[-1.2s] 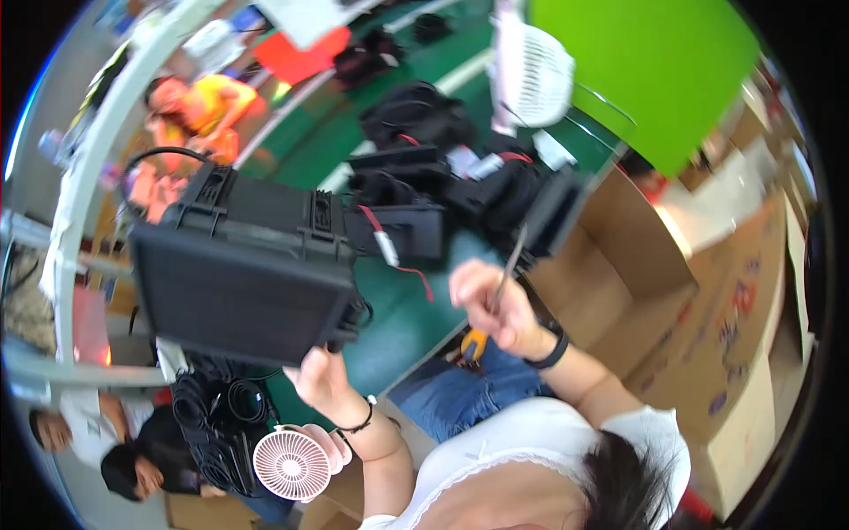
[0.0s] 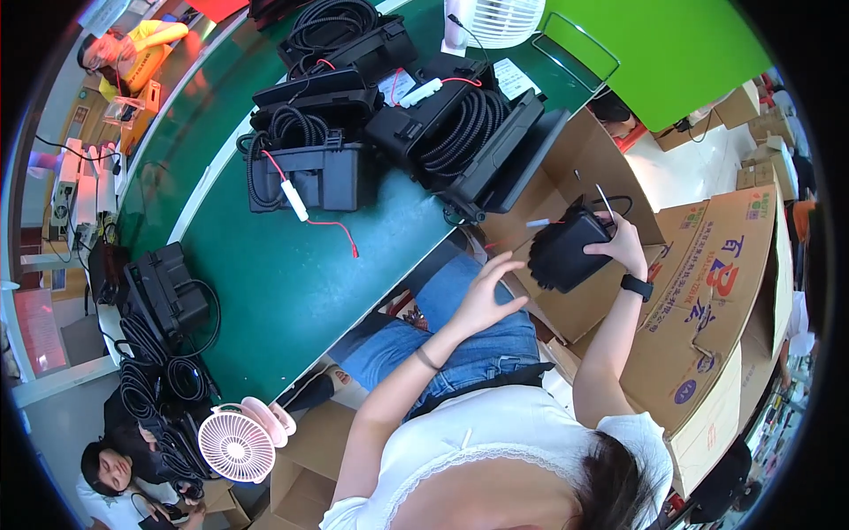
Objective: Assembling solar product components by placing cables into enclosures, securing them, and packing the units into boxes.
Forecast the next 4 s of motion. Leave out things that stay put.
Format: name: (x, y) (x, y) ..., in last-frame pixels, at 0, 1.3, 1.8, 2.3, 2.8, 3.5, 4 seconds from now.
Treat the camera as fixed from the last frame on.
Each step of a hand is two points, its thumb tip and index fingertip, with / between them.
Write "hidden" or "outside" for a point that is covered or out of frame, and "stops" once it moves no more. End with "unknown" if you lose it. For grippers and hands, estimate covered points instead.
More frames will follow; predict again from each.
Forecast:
black lidded case with coiled cable: (109, 272) (104, 306) (117, 302) (114, 238) (104, 177) (256, 361) (296, 383)
small black unit with cord: (568, 249) hidden hidden hidden (513, 229) stops
yellow-handled screwdriver: (610, 216) hidden hidden hidden (544, 252) (405, 332) (408, 353)
left hand: (523, 301)/(519, 264) (73, 273)/(78, 290) (101, 310)/(113, 334) (101, 250)/(95, 263) (67, 207)/(57, 231) (218, 456)/(209, 463) (219, 433)/(220, 447)

